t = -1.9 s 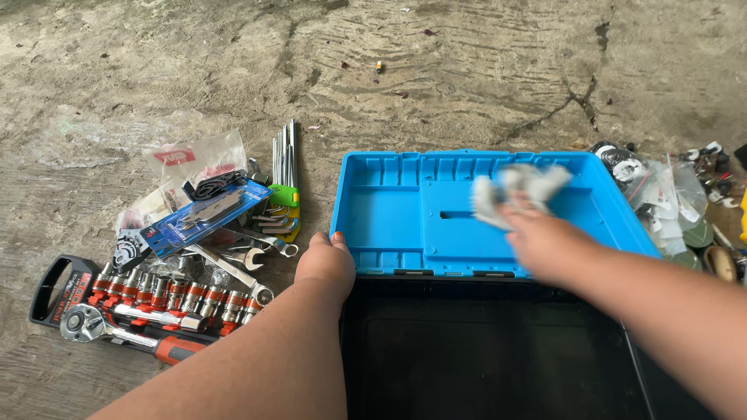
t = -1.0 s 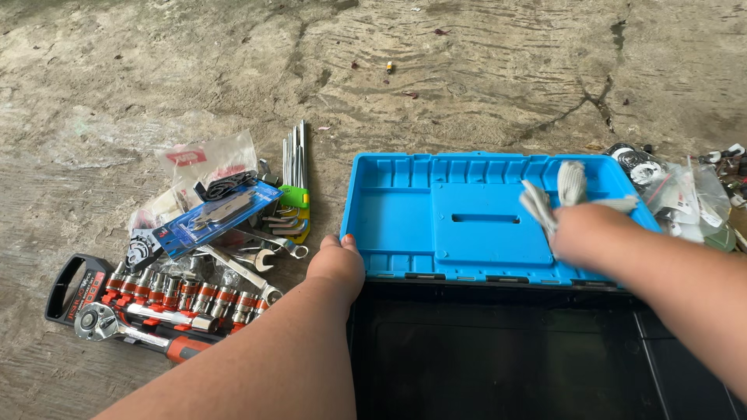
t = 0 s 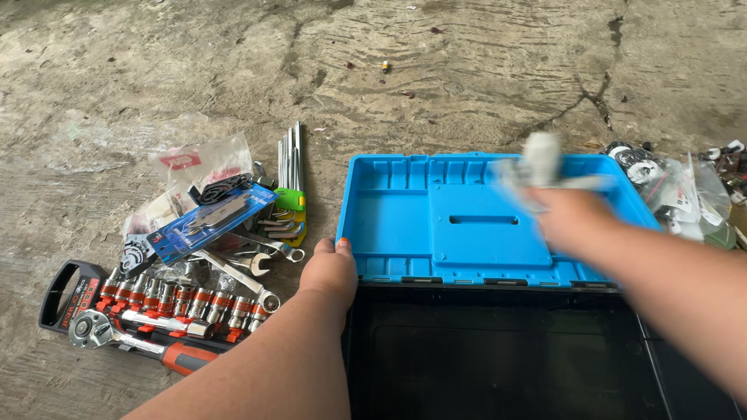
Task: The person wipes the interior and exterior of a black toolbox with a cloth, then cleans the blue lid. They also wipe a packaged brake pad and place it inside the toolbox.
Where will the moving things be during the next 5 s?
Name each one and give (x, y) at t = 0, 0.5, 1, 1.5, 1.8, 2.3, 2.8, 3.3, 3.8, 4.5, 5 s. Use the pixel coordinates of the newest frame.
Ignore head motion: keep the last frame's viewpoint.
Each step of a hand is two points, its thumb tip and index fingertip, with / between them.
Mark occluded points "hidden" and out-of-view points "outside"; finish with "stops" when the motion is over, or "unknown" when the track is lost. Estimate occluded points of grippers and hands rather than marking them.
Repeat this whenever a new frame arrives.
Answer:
black toolbox with blue lid: (500, 313) (498, 317) (499, 317) (500, 319) (499, 316) (465, 302) (479, 252) (492, 203) (503, 226) stops
light gray cleaning cloth: (539, 177) (382, 257) (367, 252) (506, 205) (467, 208) (505, 225) (514, 164) (519, 123) (489, 178) (498, 249) (497, 248)
left hand: (341, 240)/(332, 239) (343, 244)/(329, 241) (346, 243)/(340, 242) (345, 241)/(336, 241) (343, 243)/(336, 246) (317, 231)/(317, 233) (328, 191)/(298, 191) (353, 236)/(311, 185) (314, 245)/(297, 227) (217, 261)/(208, 269) (192, 250)/(191, 252)
right hand: (536, 224)/(521, 198) (408, 289)/(398, 279) (380, 265)/(370, 261) (509, 211)/(499, 196) (491, 252)/(461, 233) (527, 302)/(523, 257) (528, 223)/(517, 193) (524, 177)/(518, 153) (529, 206)/(505, 198) (503, 306)/(483, 259) (502, 304)/(483, 253)

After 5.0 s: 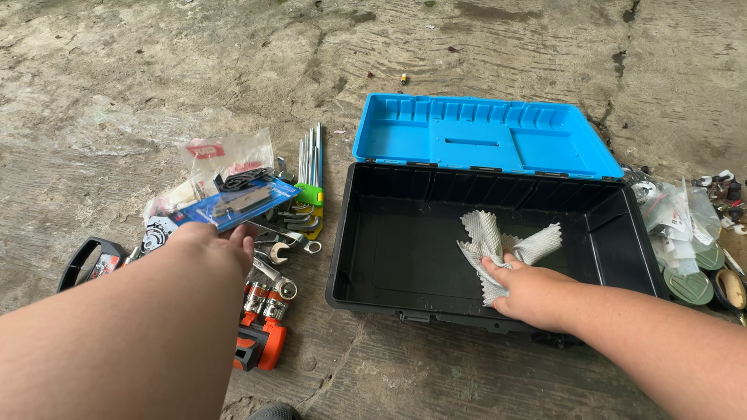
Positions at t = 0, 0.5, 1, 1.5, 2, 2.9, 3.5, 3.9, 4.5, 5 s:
light gray cleaning cloth: (498, 251) (526, 253) hidden hidden hidden hidden hidden outside outside hidden
blue brake pad package: (239, 204) (226, 189) outside hidden hidden outside outside (555, 157) (601, 7) (623, 113)
left hand: (223, 229)/(220, 233) (241, 201)/(242, 195) outside unknown
right hand: (501, 302)/(485, 256) (521, 273)/(521, 239) unknown

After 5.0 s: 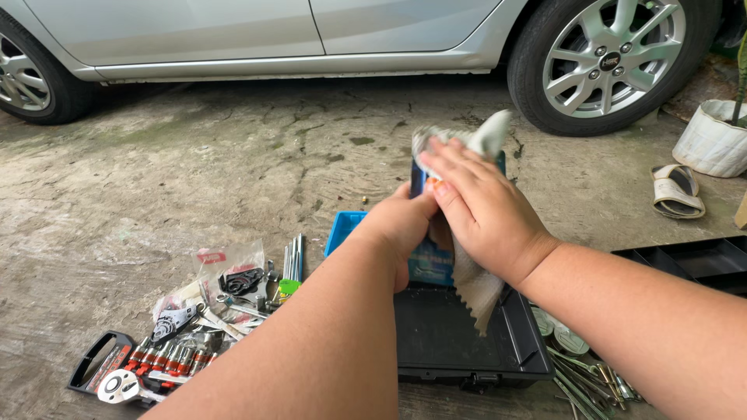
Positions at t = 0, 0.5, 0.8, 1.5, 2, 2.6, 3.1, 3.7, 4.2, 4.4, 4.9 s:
light gray cleaning cloth: (467, 245) (471, 152) (482, 258) (484, 166) (489, 263) (472, 163) (428, 185) (459, 258) (468, 266) (457, 262) (461, 176)
blue brake pad package: (438, 228) (441, 228) (439, 200) (444, 213) (443, 215) (433, 221) (393, 178) (426, 212) (422, 222) (405, 201) (415, 226)
left hand: (441, 184)/(441, 187) (438, 181)/(445, 174) (419, 177)/(436, 172) (422, 184)/(436, 179) (421, 188)/(434, 184) (427, 185)/(442, 183) (363, 178)/(386, 180) (398, 178)/(407, 185) (392, 184)/(405, 189) (375, 171)/(392, 172) (376, 157)/(404, 205)
right hand: (446, 186)/(432, 154) (446, 187)/(430, 155) (452, 180)/(454, 141) (451, 179)/(438, 151) (454, 182)/(448, 156) (440, 188)/(430, 158) (426, 233)/(406, 203) (445, 190)/(436, 160) (448, 197)/(431, 170) (451, 200)/(435, 173) (420, 207)/(404, 177)

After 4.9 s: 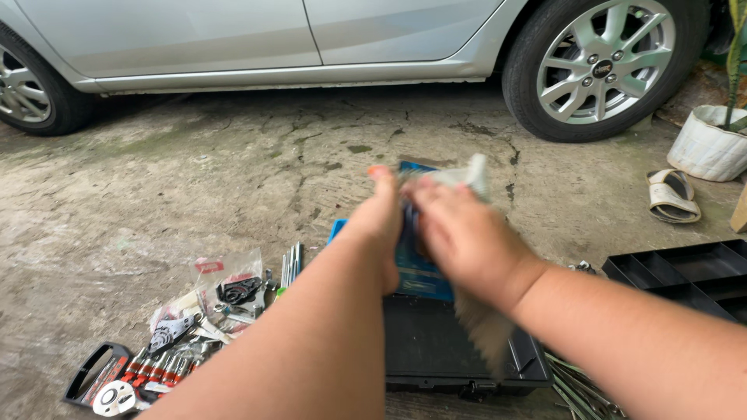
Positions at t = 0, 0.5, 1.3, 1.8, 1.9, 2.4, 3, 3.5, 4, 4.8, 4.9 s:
light gray cleaning cloth: (465, 187) (481, 188) (483, 283) (481, 289) (474, 173) (488, 282) (464, 285) (423, 188) (422, 187) (459, 295) (462, 284)
blue brake pad package: (418, 236) (435, 239) (441, 234) (433, 225) (432, 252) (436, 218) (400, 202) (397, 178) (397, 177) (422, 191) (428, 213)
left hand: (380, 167)/(408, 214) (391, 164)/(406, 222) (412, 189)/(425, 210) (408, 186)/(420, 190) (414, 185)/(427, 185) (401, 178)/(410, 178) (349, 168)/(377, 185) (331, 160)/(389, 168) (333, 152)/(402, 163) (390, 157)/(434, 189) (391, 160)/(434, 187)
right hand: (424, 217)/(408, 187) (440, 202)/(425, 178) (442, 192)/(438, 162) (450, 193)/(438, 167) (439, 202)/(423, 177) (445, 193)/(434, 165) (445, 204)/(432, 176) (405, 238)/(384, 205) (411, 227)/(390, 200) (428, 201)/(422, 172) (436, 194)/(424, 167)

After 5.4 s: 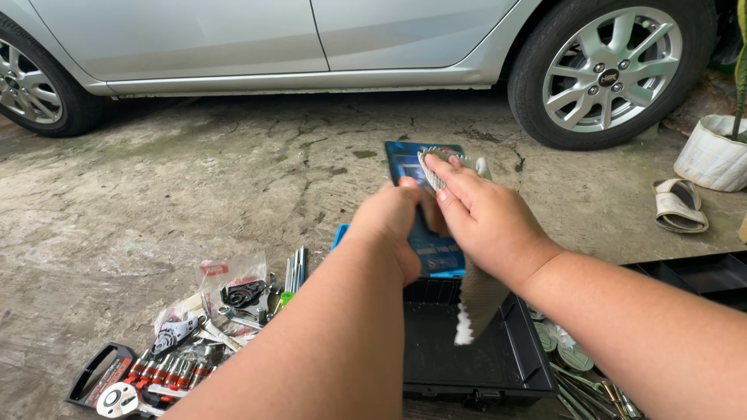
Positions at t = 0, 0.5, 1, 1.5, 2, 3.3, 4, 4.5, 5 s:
light gray cleaning cloth: (479, 286) (465, 288) (467, 291) (531, 215) (429, 203) (479, 73) (435, 78) (441, 89) (429, 96)
blue brake pad package: (431, 212) (426, 205) (422, 198) (417, 233) (406, 194) (457, 142) (416, 113) (424, 128) (423, 132)
left hand: (406, 175)/(421, 178) (402, 172)/(415, 177) (392, 172)/(404, 189) (383, 206)/(391, 212) (380, 178)/(402, 205) (410, 75)/(483, 77) (371, 71)/(438, 61) (380, 87)/(439, 84) (389, 95)/(437, 91)
right hand: (443, 196)/(425, 159) (452, 190)/(440, 158) (462, 187)/(452, 167) (602, 165)/(584, 178) (421, 241)/(423, 203) (477, 121)/(464, 71) (460, 128)/(433, 77) (469, 123)/(442, 85) (455, 154)/(422, 112)

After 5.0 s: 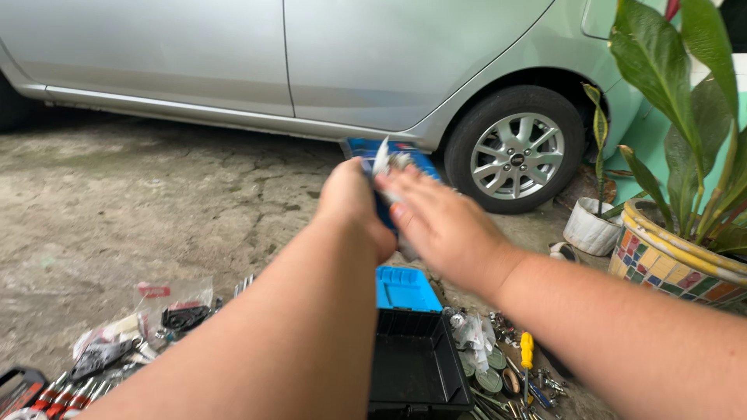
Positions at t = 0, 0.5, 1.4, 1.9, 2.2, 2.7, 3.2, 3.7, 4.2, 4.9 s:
light gray cleaning cloth: (389, 169) (398, 179) (404, 177) (434, 177) (411, 175) (419, 189) (428, 231) (468, 244) (472, 240) (441, 231)
blue brake pad package: (382, 187) (402, 176) (401, 180) (405, 184) (418, 165) (414, 176) (392, 197) (408, 198) (448, 237) (422, 240)
left hand: (361, 157)/(394, 160) (358, 143)/(418, 176) (364, 153)/(415, 158) (363, 156)/(402, 167) (387, 159)/(425, 169) (385, 163)/(429, 165) (349, 169)/(389, 177) (357, 170)/(388, 189) (423, 182)/(456, 211) (421, 186)/(431, 219)
right hand: (400, 209)/(383, 177) (411, 207)/(397, 189) (418, 197)/(400, 171) (441, 204)/(433, 161) (421, 214)/(406, 167) (428, 225)/(411, 193) (442, 247)/(416, 230) (463, 202)/(455, 189) (458, 196)/(451, 180) (433, 212)/(436, 179)

